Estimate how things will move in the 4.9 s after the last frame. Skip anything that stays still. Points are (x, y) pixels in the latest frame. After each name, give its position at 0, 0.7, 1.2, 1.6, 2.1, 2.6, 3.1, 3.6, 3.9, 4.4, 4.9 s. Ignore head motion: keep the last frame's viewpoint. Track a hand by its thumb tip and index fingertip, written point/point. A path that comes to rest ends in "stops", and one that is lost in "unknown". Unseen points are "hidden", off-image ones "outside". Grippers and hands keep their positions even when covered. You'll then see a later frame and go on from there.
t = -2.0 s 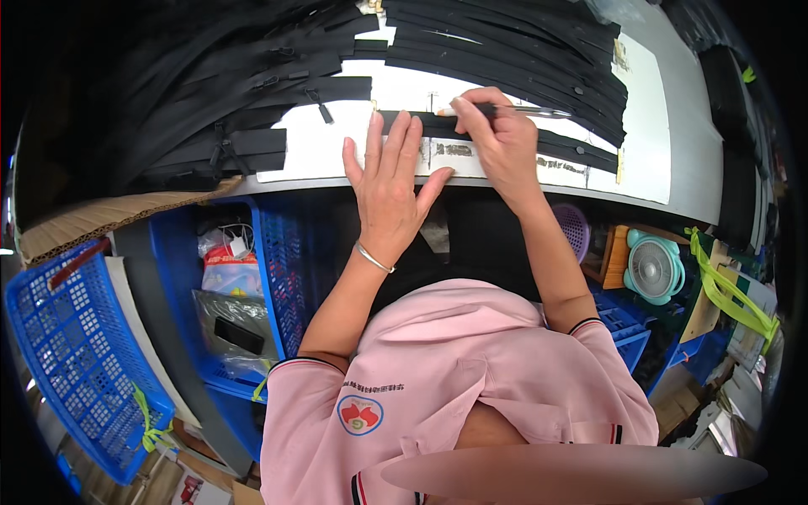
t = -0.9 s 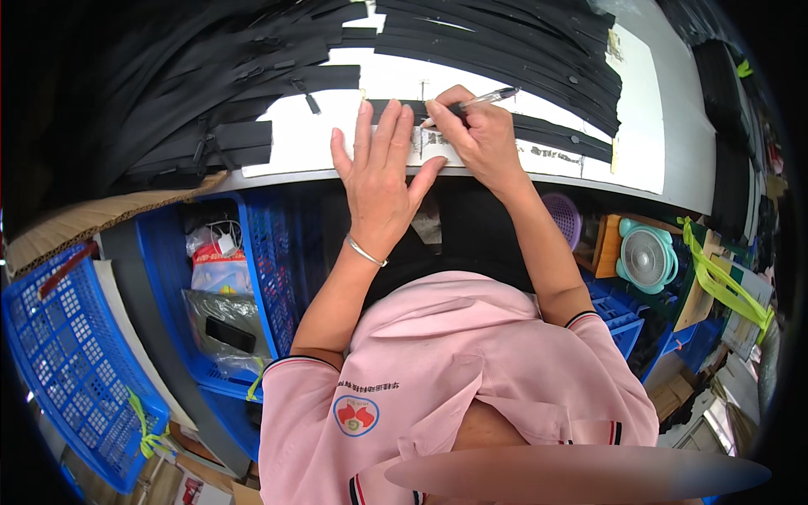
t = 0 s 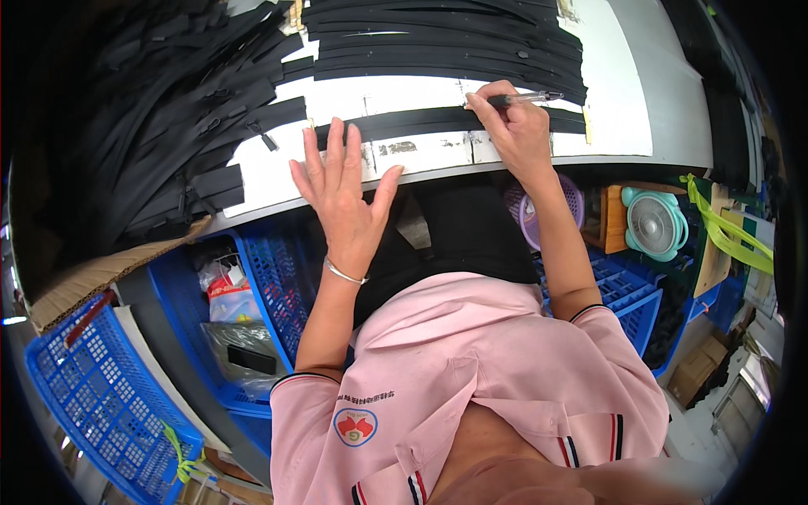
clear pen with black grip: (513, 100) (504, 105) (600, 107) (585, 105) (584, 110) (597, 120) (606, 123) (613, 117) (613, 118) (608, 118) (541, 185)
black zipper: (448, 120) (459, 117) (475, 117) (462, 119) (462, 119) (457, 113) (444, 26) stops
black zipper: hidden hidden hidden hidden hidden hidden (192, 151) (192, 151) (192, 151) (237, 151) (414, 123)
bunch of black zippers: (444, 38) (444, 38) (444, 38) (444, 38) (444, 38) (449, 28) outside (440, 2) stops
left hand: (397, 169)/(360, 128) (451, 128)/(450, 121) (447, 130)/(445, 125) (534, 124)/(535, 115) (532, 123)/(535, 116) (532, 121)/(540, 89) (536, 59)/(537, 25) (595, 393)/(610, 346) (252, 131)/(252, 108) (313, 107)/(305, 95) (470, 115)/(472, 85)
right hand: (470, 98)/(480, 108) (470, 112)/(478, 120) (562, 94)/(556, 101) (554, 94)/(551, 101) (553, 99)/(552, 106) (563, 111)/(561, 120) (575, 111)/(570, 117) (582, 104)/(578, 105) (584, 104)/(579, 105) (580, 103)/(574, 102) (521, 148)/(521, 127)

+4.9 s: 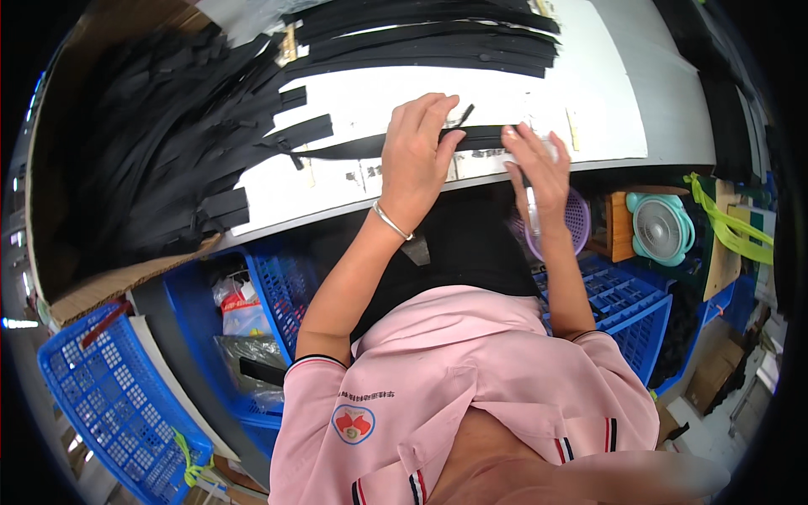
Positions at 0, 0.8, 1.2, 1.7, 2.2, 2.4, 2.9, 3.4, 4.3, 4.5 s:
clear pen with black grip: (530, 196) (584, 173) (444, 120) (408, 116) (400, 124) (403, 123) (501, 104) (491, 105) (586, 107) (580, 108)
black zipper: (398, 144) (432, 137) (421, 137) (431, 138) (438, 139) (444, 137) (441, 136) (437, 137) (458, 133) (463, 133)
left hand: (455, 132)/(453, 103) (375, 186)/(351, 153) (376, 184)/(352, 153) (380, 182)/(354, 152) (378, 182)/(355, 151) (377, 182)/(353, 153) (374, 184)/(351, 154) (436, 153)/(431, 136) (431, 149)/(428, 143) (436, 148)/(433, 139)
right hand: (510, 161)/(506, 139) (566, 144)/(565, 124) (405, 126)/(403, 123) (367, 133)/(381, 138) (365, 146)/(375, 146) (368, 149)/(376, 149) (460, 109)/(463, 113) (453, 110)/(458, 114) (542, 104)/(534, 110) (544, 104)/(539, 108)

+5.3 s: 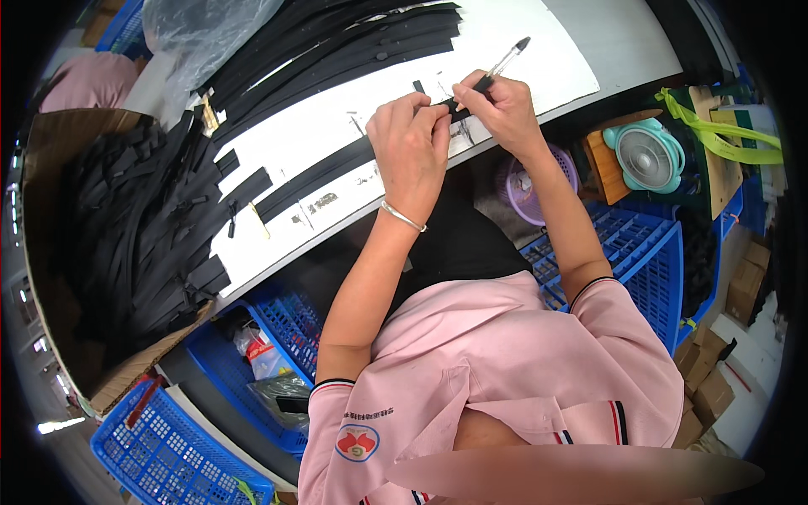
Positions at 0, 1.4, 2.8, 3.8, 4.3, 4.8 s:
clear pen with black grip: (490, 76) (456, 71) (527, 131) (330, 143) (331, 149) (412, 100)
black zipper: (196, 231) (213, 249) (353, 160) (338, 173) (346, 167) (344, 166)
right hand: (456, 89)/(458, 96) (418, 64)/(426, 45) (501, 108)/(500, 90) (302, 173)/(314, 169) (311, 180)/(320, 180) (368, 120)/(369, 126)

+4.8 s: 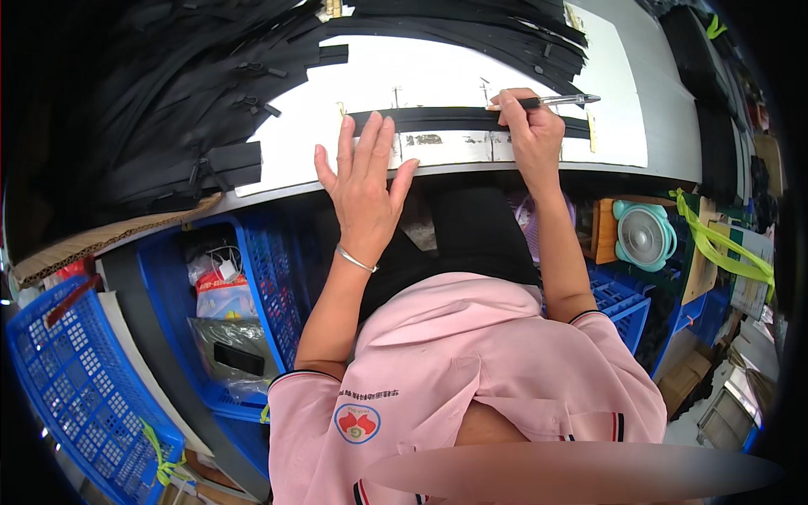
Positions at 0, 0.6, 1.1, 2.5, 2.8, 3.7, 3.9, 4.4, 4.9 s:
clear pen with black grip: (543, 102) (528, 99) (514, 100) (579, 110) (587, 122) (610, 137) (608, 135) (605, 132) (602, 127)
black zipper: (473, 119) (479, 120) (481, 117) (476, 119) (474, 120) (477, 97) (477, 60) (484, 63) (484, 63)
left hand: (413, 164)/(390, 124) (478, 139)/(475, 117) (473, 127)/(471, 119) (542, 129)/(544, 119) (541, 130)/(543, 122) (533, 129)/(533, 99) (530, 94)/(528, 70) (271, 82)/(273, 54) (280, 55)/(274, 50)
right hand: (499, 96)/(491, 101) (497, 97)/(492, 101) (491, 106)/(489, 113) (558, 106)/(552, 109) (563, 117)/(556, 123) (583, 124)/(573, 126) (581, 121)/(570, 122) (576, 117)/(566, 121) (573, 116)/(565, 114)

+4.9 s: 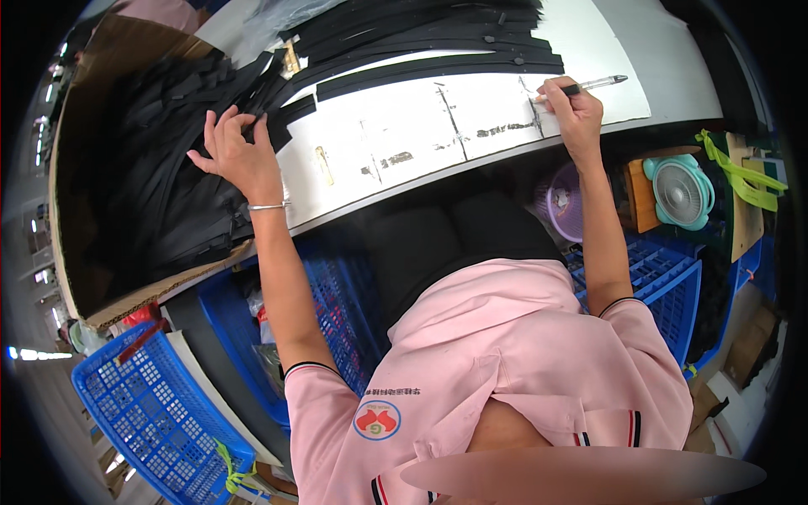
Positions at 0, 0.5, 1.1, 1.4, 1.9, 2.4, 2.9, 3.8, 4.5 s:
clear pen with black grip: (581, 87) (545, 129) (572, 138) (572, 137) (577, 134) (419, 116) (418, 121) (503, 89) (497, 96)
black zipper: (206, 183) (367, 117) (443, 118) (452, 116) (455, 122) stops
left hand: (263, 119)/(255, 118) (455, 131)/(457, 117) (377, 166)/(359, 131) (389, 180)/(361, 140) (398, 190)/(376, 153) (402, 185)/(369, 151) (404, 185)/(368, 151) (399, 187)/(366, 153) (473, 178)/(444, 133)
right hand: (546, 85)/(539, 86) (516, 102)/(516, 81) (565, 114)/(564, 101) (565, 114)/(565, 99) (555, 106)/(555, 85) (383, 130)/(388, 132) (383, 132)/(385, 131) (460, 96)/(456, 104) (462, 100)/(467, 111)

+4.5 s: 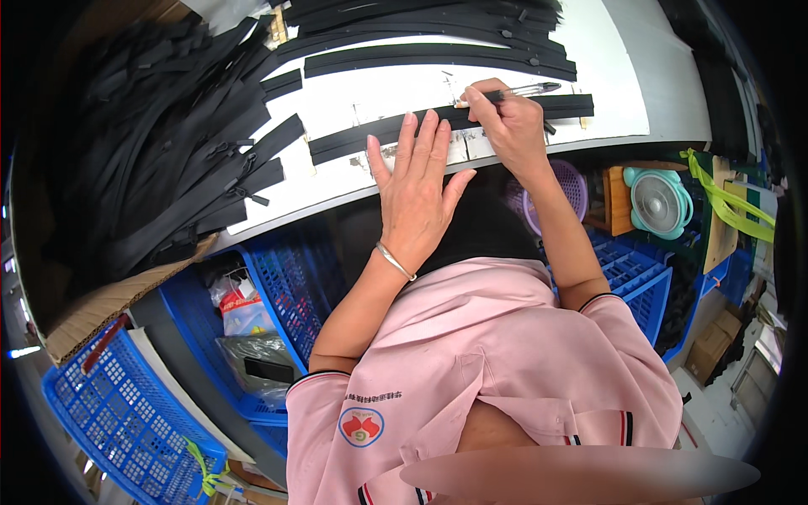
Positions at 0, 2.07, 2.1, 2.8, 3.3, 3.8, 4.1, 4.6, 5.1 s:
clear pen with black grip: (508, 95) (570, 91) (570, 91) (565, 97) (604, 112) (599, 106) (595, 103) (593, 104) (522, 164)
black zipper: (451, 119) (447, 117) (447, 117) (448, 116) (450, 90) (443, 63) stops
black zipper: hidden hidden hidden hidden hidden hidden (176, 221) (344, 125) (390, 138)
left hand: (470, 177)/(445, 127) (525, 118)/(523, 113) (524, 117)/(523, 112) (520, 117)/(522, 113) (507, 127)/(499, 89) (311, 136)/(305, 106) (269, 143)/(259, 137) (445, 105)/(460, 92) (479, 144)/(493, 120)
right hand: (470, 94)/(471, 105) (546, 85)/(538, 92) (544, 86)/(537, 93) (540, 97)/(538, 107) (574, 101)/(562, 104) (568, 94)/(558, 97) (563, 91)/(553, 96) (563, 88)/(553, 89) (515, 133)/(515, 109)

